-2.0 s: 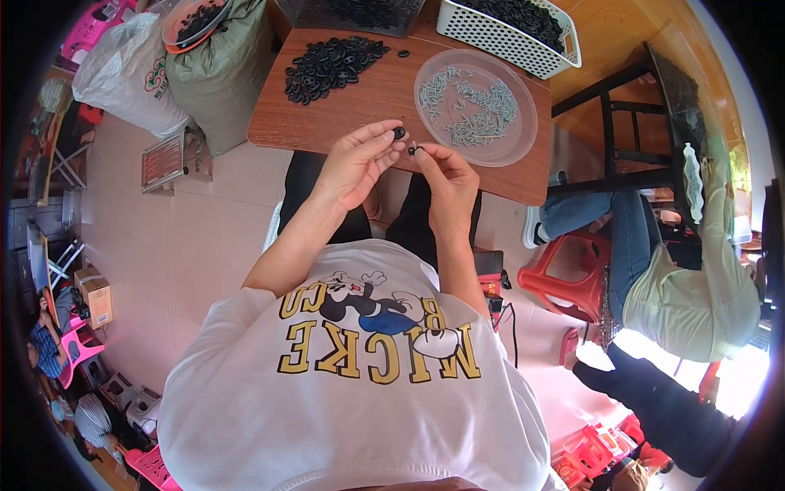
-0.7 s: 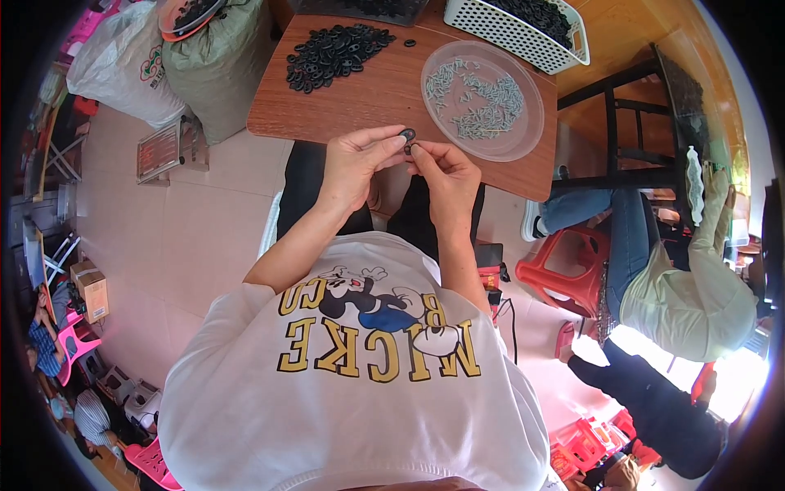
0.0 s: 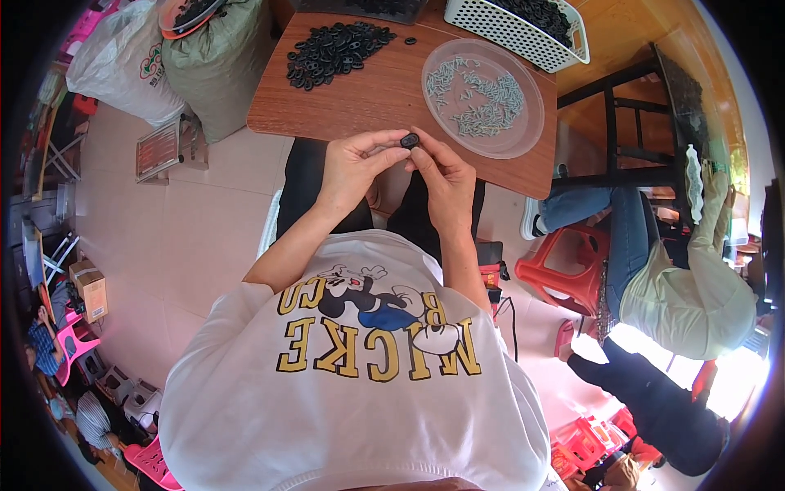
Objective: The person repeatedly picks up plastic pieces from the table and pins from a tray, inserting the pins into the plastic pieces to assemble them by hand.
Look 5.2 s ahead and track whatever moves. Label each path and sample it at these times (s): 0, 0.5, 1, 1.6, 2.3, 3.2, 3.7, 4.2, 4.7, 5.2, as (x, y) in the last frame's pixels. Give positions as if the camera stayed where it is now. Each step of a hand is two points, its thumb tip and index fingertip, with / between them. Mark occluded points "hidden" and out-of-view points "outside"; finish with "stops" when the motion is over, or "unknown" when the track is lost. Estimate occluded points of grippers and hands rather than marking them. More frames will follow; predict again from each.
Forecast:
black oval plastic piece: (410, 41) (410, 41) (410, 41) (410, 41) (410, 41) (412, 39) (370, 78) hidden hidden hidden
small black plastic piece: hidden hidden hidden hidden hidden hidden hidden (393, 78) (393, 83) (383, 110)
left hand: (401, 153)/(405, 133) (394, 154)/(402, 136) (395, 161)/(401, 140) (393, 163)/(400, 141) (391, 155)/(391, 126) (356, 197)/(360, 185) (356, 197)/(360, 187) (358, 201)/(362, 191) (362, 215)/(370, 206) (357, 139)/(367, 133)
right hand: (414, 153)/(415, 129) (409, 160)/(409, 133) (407, 158)/(408, 135) (406, 161)/(409, 138) (408, 148)/(409, 129) (419, 41)/(415, 41) (394, 38)/(383, 27) (400, 56)/(389, 45) (403, 77)/(404, 80) (393, 116)/(397, 111)

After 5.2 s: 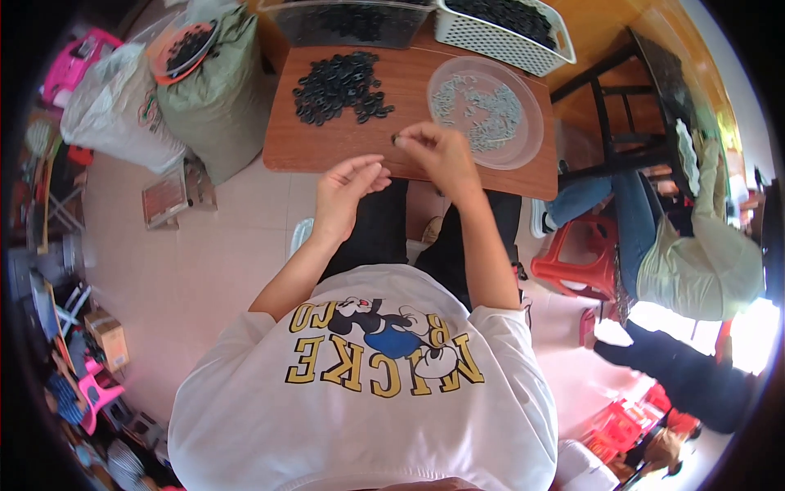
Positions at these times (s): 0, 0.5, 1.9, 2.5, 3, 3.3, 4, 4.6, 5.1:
small black plastic piece: (395, 139) (425, 183) (404, 225) (412, 237) (458, 220) (460, 228) (478, 218) (482, 218) (474, 198)
left hand: (374, 169)/(382, 162) (413, 179)/(421, 181) (405, 233)/(401, 199) (411, 243)/(412, 218) (430, 146)/(430, 134) (450, 85)/(452, 80) (465, 94)/(473, 94) (458, 103)/(458, 100) (456, 102)/(462, 100)
right hand: (404, 143)/(406, 137) (440, 183)/(434, 177) (414, 231)/(410, 221) (421, 244)/(414, 235) (457, 224)/(452, 219) (461, 228)/(456, 226) (484, 218)/(480, 217) (486, 217)/(482, 216) (478, 200)/(473, 195)

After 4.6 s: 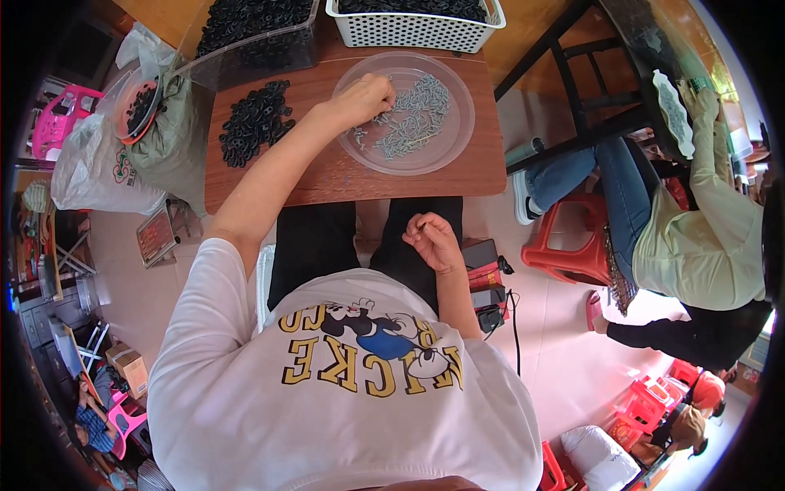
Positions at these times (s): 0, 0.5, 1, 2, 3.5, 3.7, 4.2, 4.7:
small black plastic piece: (420, 228) (401, 211) (362, 187) (355, 192) (348, 203) (340, 188) (323, 175) (327, 180)
small metal pin: hidden (356, 115) (346, 182) (353, 193) (345, 204) (338, 191) (321, 176) hidden
black oval plastic piece: hidden hidden hidden hidden hidden (280, 139) (316, 161) (326, 170)
left hand: (384, 107)/(385, 103) (347, 117)/(357, 112) (333, 184)/(341, 180) (345, 193)/(350, 190) (284, 146)/(281, 134) (282, 149)/(279, 135) (303, 169)/(310, 159) (316, 178)/(319, 169)
right hand: (427, 225)/(422, 225) (408, 211)/(402, 206) (368, 193)/(365, 181) (357, 199)/(358, 192) (353, 205)/(352, 199) (345, 192)/(343, 183) (329, 177)/(329, 172) (333, 179)/(332, 166)

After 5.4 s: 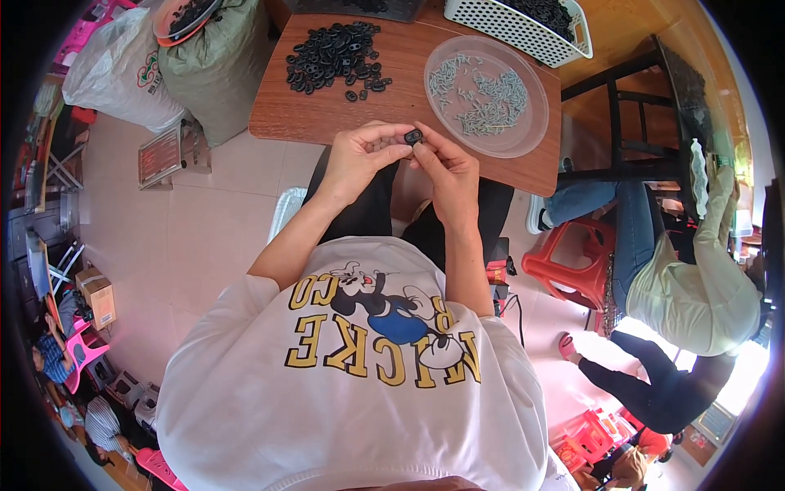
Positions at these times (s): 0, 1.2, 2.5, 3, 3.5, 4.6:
small black plastic piece: (413, 140) (426, 152) hidden hidden hidden hidden
black oval plastic piece: (413, 135) (426, 151) hidden hidden hidden hidden
small black plastic piece: hidden hidden (362, 94) (395, 152) (437, 198) (466, 154)
left hand: (404, 150)/(410, 129) (415, 160)/(423, 141) (363, 170)/(371, 163) (394, 116)/(402, 107) (471, 82)/(473, 80) (432, 131)/(440, 126)
right hand: (417, 148)/(419, 126) (430, 160)/(435, 141) (367, 98)/(366, 89) (399, 158)/(401, 153) (440, 206)/(442, 198) (470, 161)/(470, 146)

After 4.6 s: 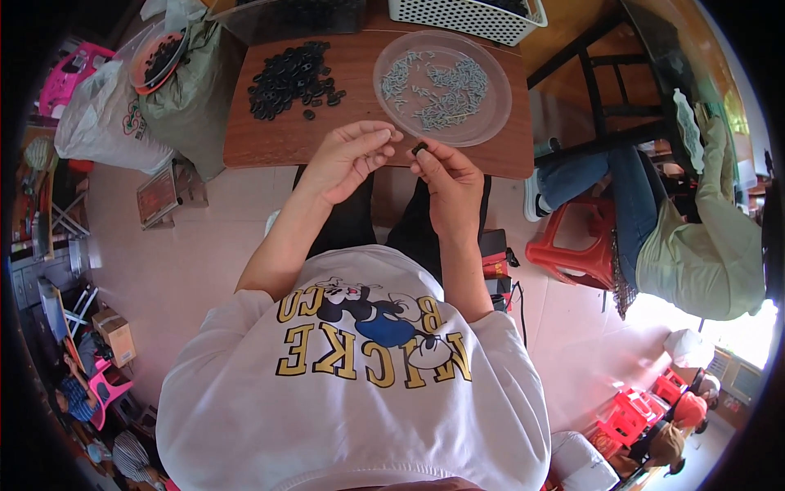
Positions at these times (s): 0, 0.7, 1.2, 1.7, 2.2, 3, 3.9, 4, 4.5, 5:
small black plastic piece: (418, 149) (401, 157) (395, 160) (380, 161) (366, 153) (370, 155) (372, 163) (371, 163) (368, 163) (347, 142)
small metal pin: (394, 133) (396, 159) (392, 163) (377, 163) (363, 150) hidden hidden hidden hidden hidden
black oval plastic piece: (309, 114) (309, 114) (309, 114) (306, 111) (340, 130) (372, 144) (371, 158) (369, 159) (367, 161) (346, 141)
left hand: (381, 133)/(390, 127) (382, 156)/(389, 140) (385, 160)/(391, 144) (308, 114)/(300, 105) (329, 134)/(334, 125) (360, 147)/(365, 139) (363, 175)/(367, 150) (362, 175)/(365, 151) (360, 174)/(361, 154) (345, 166)/(329, 126)
right hand: (423, 155)/(422, 140) (404, 164)/(404, 153) (396, 169)/(397, 161) (387, 166)/(386, 157) (372, 155)/(370, 145) (377, 157)/(380, 149) (378, 171)/(376, 147) (376, 173)/(375, 149) (372, 172)/(373, 151) (362, 146)/(360, 127)

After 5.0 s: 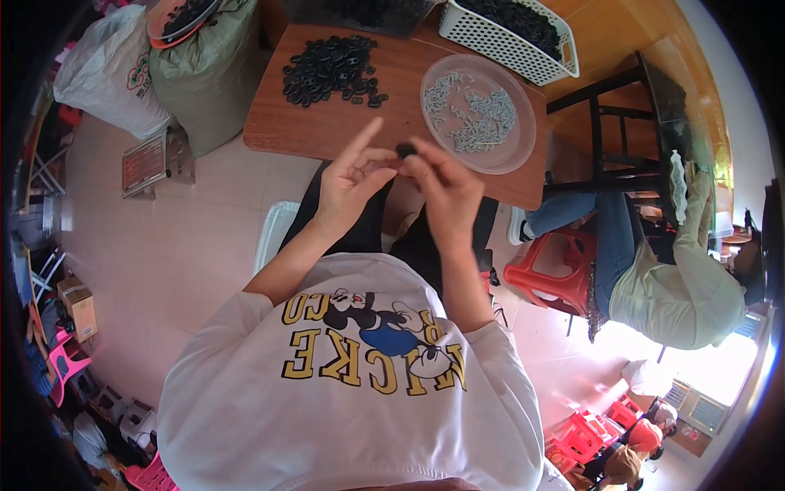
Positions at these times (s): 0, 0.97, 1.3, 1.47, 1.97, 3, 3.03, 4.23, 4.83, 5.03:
small black plastic piece: hidden (385, 94) (402, 167) (426, 205) (447, 216) (465, 202) (470, 197) (394, 126) (376, 115) (384, 130)
small metal pin: hidden hidden hidden hidden hidden (471, 105) (470, 108) (381, 135) (346, 133) (361, 128)
left hand: (393, 173)/(385, 130) (361, 190)/(368, 178) (356, 143)/(363, 134) (402, 117)/(408, 107) (452, 111)/(457, 107) (463, 105)/(466, 105) (462, 107)/(466, 108) (374, 136)/(376, 133) (335, 136)/(337, 128) (348, 130)/(352, 124)
right hand: (419, 159)/(420, 140) (394, 89)/(395, 87) (408, 173)/(409, 163) (427, 216)/(430, 206) (449, 223)/(452, 217) (466, 210)/(469, 203) (469, 204)/(473, 196) (399, 134)/(399, 126) (379, 119)/(379, 107) (390, 135)/(388, 123)

